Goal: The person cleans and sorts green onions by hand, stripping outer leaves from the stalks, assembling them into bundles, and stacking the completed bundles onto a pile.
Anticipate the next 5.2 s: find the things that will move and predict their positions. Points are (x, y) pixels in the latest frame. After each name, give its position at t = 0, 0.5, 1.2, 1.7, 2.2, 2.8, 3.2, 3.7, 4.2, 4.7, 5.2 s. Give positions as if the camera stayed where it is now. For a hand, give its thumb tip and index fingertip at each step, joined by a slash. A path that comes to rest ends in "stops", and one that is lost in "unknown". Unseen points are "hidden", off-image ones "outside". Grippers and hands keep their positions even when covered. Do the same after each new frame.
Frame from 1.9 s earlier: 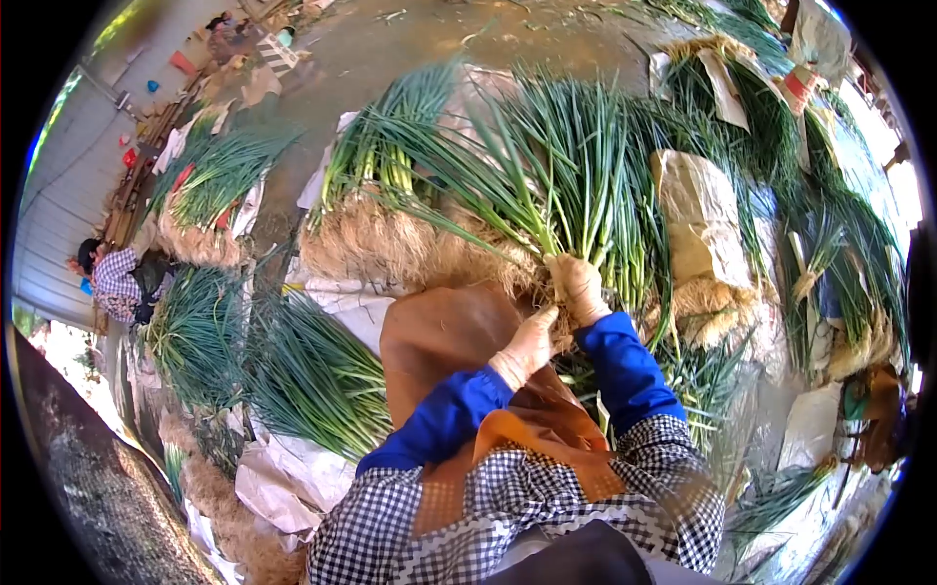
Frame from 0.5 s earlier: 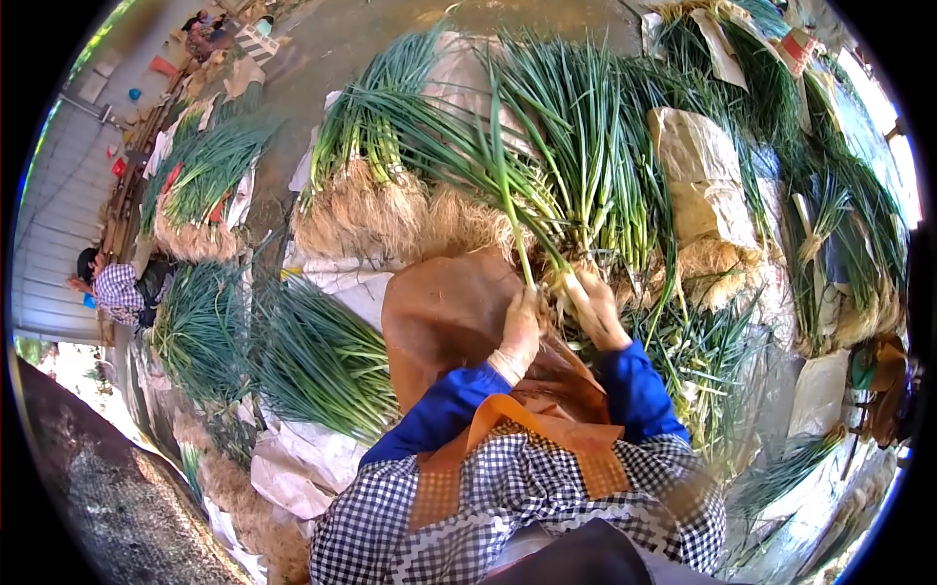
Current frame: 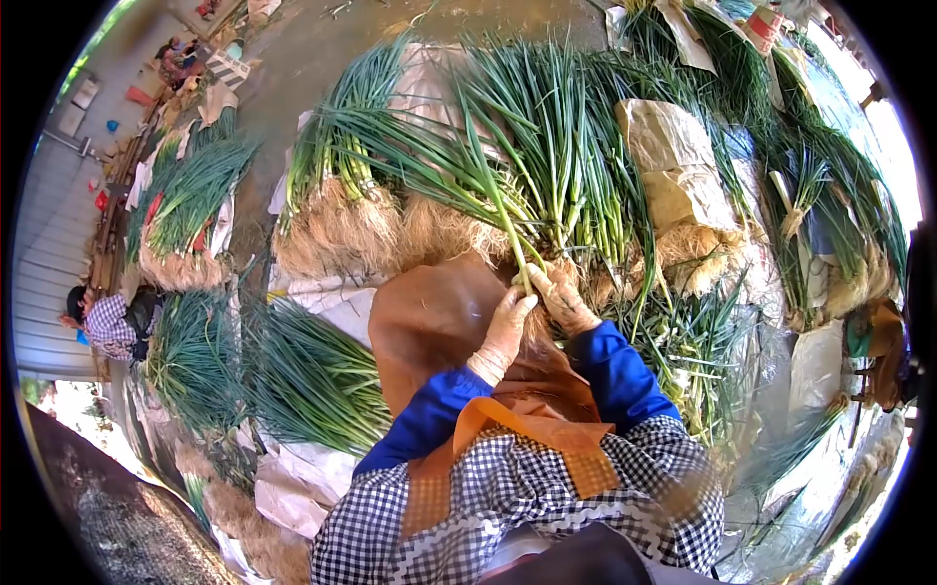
bunch of green onions: (495, 197) (438, 190) (511, 212) (514, 218) (516, 219) (522, 209) (515, 215) (520, 215) (526, 218) (534, 214) (418, 178)
left hand: (527, 294)/(532, 291) (494, 264)/(500, 258) (535, 283)/(536, 276) (547, 297)/(541, 284) (540, 290)/(536, 276) (544, 281)/(532, 263) (542, 291)/(538, 275) (538, 286)/(539, 275) (543, 297)/(535, 274) (547, 280)/(559, 285) (402, 257)/(415, 242)
right hand: (539, 272)/(532, 274) (563, 247)/(579, 246) (628, 329)/(638, 330) (568, 225)/(564, 237) (602, 285)/(602, 271) (614, 340)/(612, 324) (543, 224)/(538, 238) (629, 329)/(628, 346) (539, 290)/(556, 297) (591, 231)/(615, 211) (706, 304)/(714, 308)

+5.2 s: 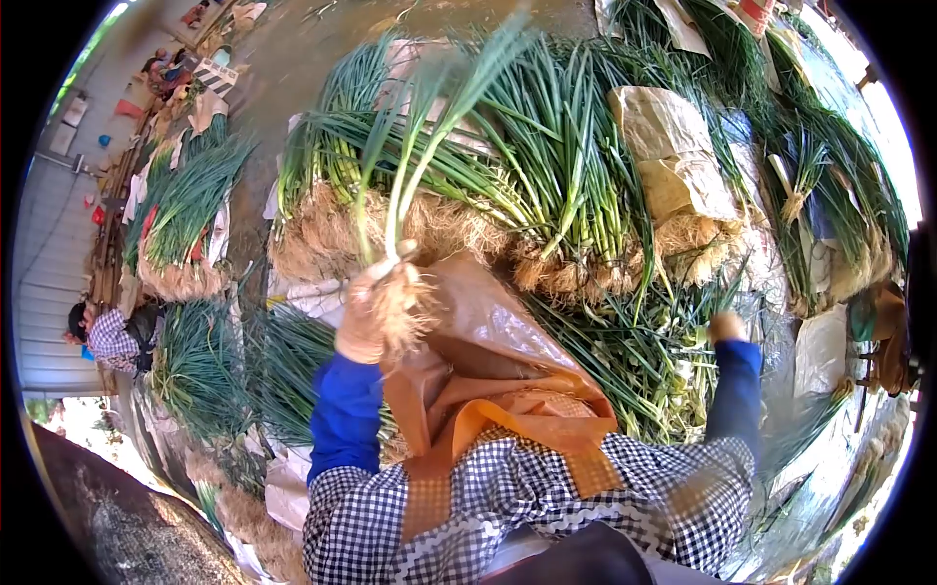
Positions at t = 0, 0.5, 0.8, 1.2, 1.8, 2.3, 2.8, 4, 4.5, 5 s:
bunch of green onions: (406, 183) (473, 213) (479, 216) (463, 203) (482, 203) (469, 208) (484, 212) (500, 204) (515, 211) (506, 211)
green onion leaf: hidden hidden hidden hidden hidden hidden hidden (564, 190) (623, 328) hidden
left hand: (393, 264)/(406, 248) (515, 294)/(528, 285) (523, 302)/(528, 277) (506, 285)/(514, 277) (554, 305)/(541, 268) (527, 300)/(512, 269) (541, 296)/(534, 280) (554, 293)/(541, 280) (543, 283)/(539, 270) (534, 287)/(533, 274)
right hand: (706, 293)/(715, 297) (521, 271)/(509, 279) (529, 268)/(523, 277) (631, 318)/(635, 329) (536, 251)/(534, 253) (610, 284)/(601, 295) (545, 262)/(554, 266) (559, 217)/(574, 227) (631, 360)/(642, 357) (539, 332)/(543, 328)

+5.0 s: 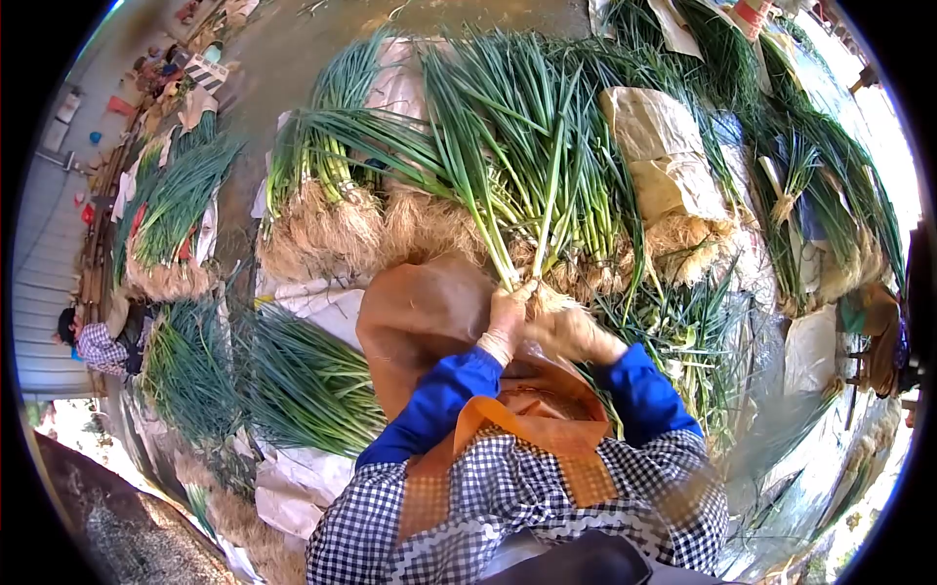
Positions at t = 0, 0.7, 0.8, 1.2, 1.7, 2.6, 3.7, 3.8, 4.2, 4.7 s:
bunch of green onions: (505, 208) (504, 201) (504, 202) (499, 198) (498, 200) (495, 201) (453, 215) (466, 225) (487, 229) (486, 230)
left hand: (533, 283)/(531, 270) (533, 283)/(534, 273) (532, 282)/(535, 274) (527, 274)/(532, 270) (516, 277)/(523, 280) (512, 284)/(518, 282) (523, 299)/(516, 289) (537, 303)/(532, 296) (556, 307)/(553, 297) (552, 306)/(547, 295)
right hand: (540, 328)/(543, 325) (553, 302)/(564, 311) (573, 285)/(581, 286) (528, 265)/(526, 261) (584, 306)/(592, 301) (535, 298)/(549, 300) (590, 251)/(602, 257) (583, 254)/(590, 261) (574, 290)/(582, 304) (548, 266)/(562, 265)

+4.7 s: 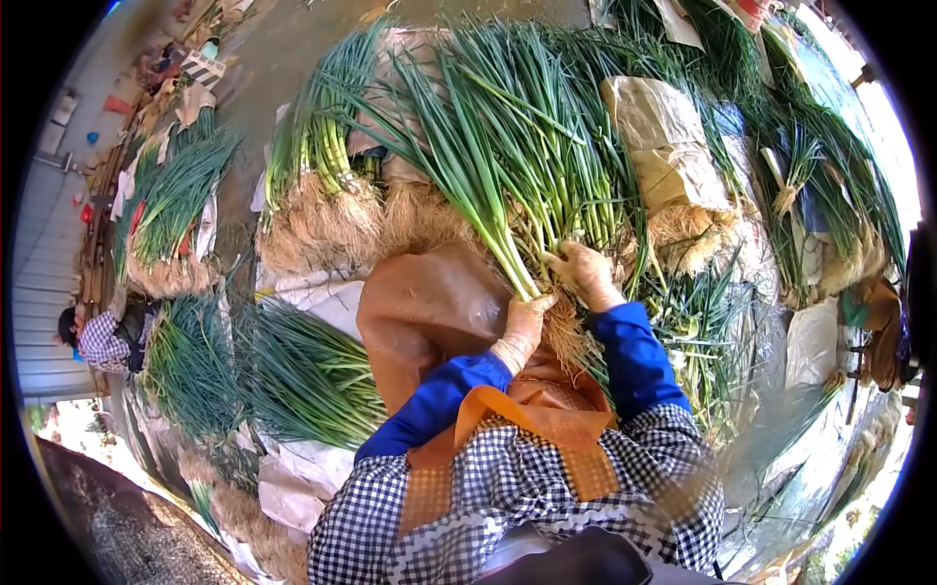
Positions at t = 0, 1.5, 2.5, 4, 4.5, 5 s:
bunch of green onions: (488, 219) (483, 218) (480, 219) (466, 219) (458, 226) (473, 227)
left hand: (555, 295)/(549, 285) (527, 288)/(541, 279) (518, 286)/(522, 280) (504, 298)/(513, 275) (497, 302)/(499, 287) (519, 312)/(522, 297)
right hand: (550, 255)/(564, 254) (681, 326)/(684, 330) (554, 264)/(556, 278) (542, 246)/(538, 255) (524, 253)/(517, 246) (520, 228)/(510, 238)

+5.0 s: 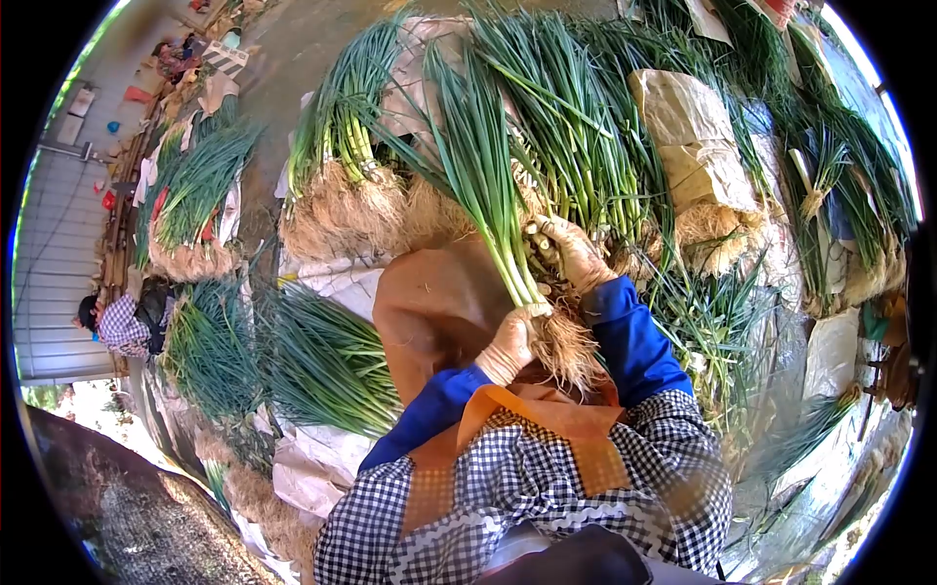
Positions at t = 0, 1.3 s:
right hand: (542, 222)/(532, 232) (532, 269)/(549, 274)

